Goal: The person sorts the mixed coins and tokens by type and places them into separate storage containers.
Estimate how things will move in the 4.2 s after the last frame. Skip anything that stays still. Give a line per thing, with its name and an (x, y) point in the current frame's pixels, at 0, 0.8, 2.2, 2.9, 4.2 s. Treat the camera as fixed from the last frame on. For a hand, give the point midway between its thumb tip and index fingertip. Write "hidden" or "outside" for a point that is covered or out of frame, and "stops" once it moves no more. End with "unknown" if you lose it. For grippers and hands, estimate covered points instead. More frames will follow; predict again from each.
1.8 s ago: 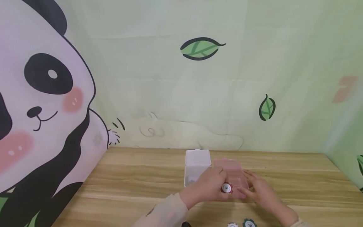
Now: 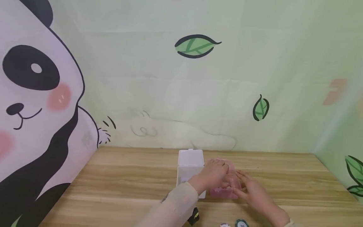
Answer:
left hand: (221, 174) (220, 173) (223, 189) (220, 206) (221, 219)

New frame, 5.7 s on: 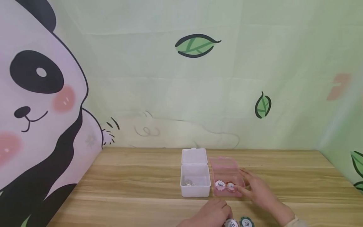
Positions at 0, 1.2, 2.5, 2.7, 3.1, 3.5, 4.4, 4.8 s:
white poker chip: (231, 224) (225, 198) (223, 177) (220, 181) stops
left hand: (224, 214) (219, 191) (216, 173) (216, 171) (216, 171) (217, 171) (221, 188) (224, 202)

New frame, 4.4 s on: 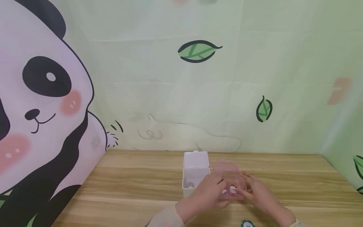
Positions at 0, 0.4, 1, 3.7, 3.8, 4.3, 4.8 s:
blue poker chip: hidden hidden hidden hidden hidden outside (231, 219)
left hand: (222, 190) (226, 205) (231, 217) unknown

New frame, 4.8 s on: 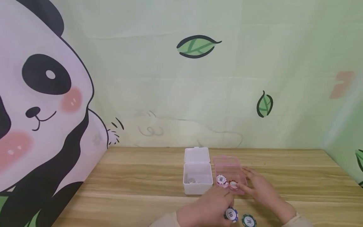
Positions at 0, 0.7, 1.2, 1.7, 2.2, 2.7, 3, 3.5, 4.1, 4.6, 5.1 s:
blue poker chip: (231, 214) (226, 199) (225, 188) (225, 178) (224, 177) (224, 178) (223, 179) (221, 181) stops
left hand: (225, 207) (221, 192) (220, 183) (219, 174) (218, 172) (217, 171) (218, 171) (219, 175) (227, 184) (233, 196) (236, 207)

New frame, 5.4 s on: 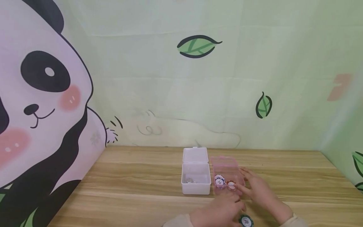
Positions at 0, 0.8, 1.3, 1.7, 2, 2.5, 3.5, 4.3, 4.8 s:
green poker chip: (246, 221) (246, 221) (246, 222) (246, 222) (246, 222) (245, 222) (233, 209) (228, 191) (225, 181)
left hand: (237, 211) (237, 214) (237, 214) (238, 214) (237, 214) (235, 214) (227, 203) (221, 185) (218, 176)

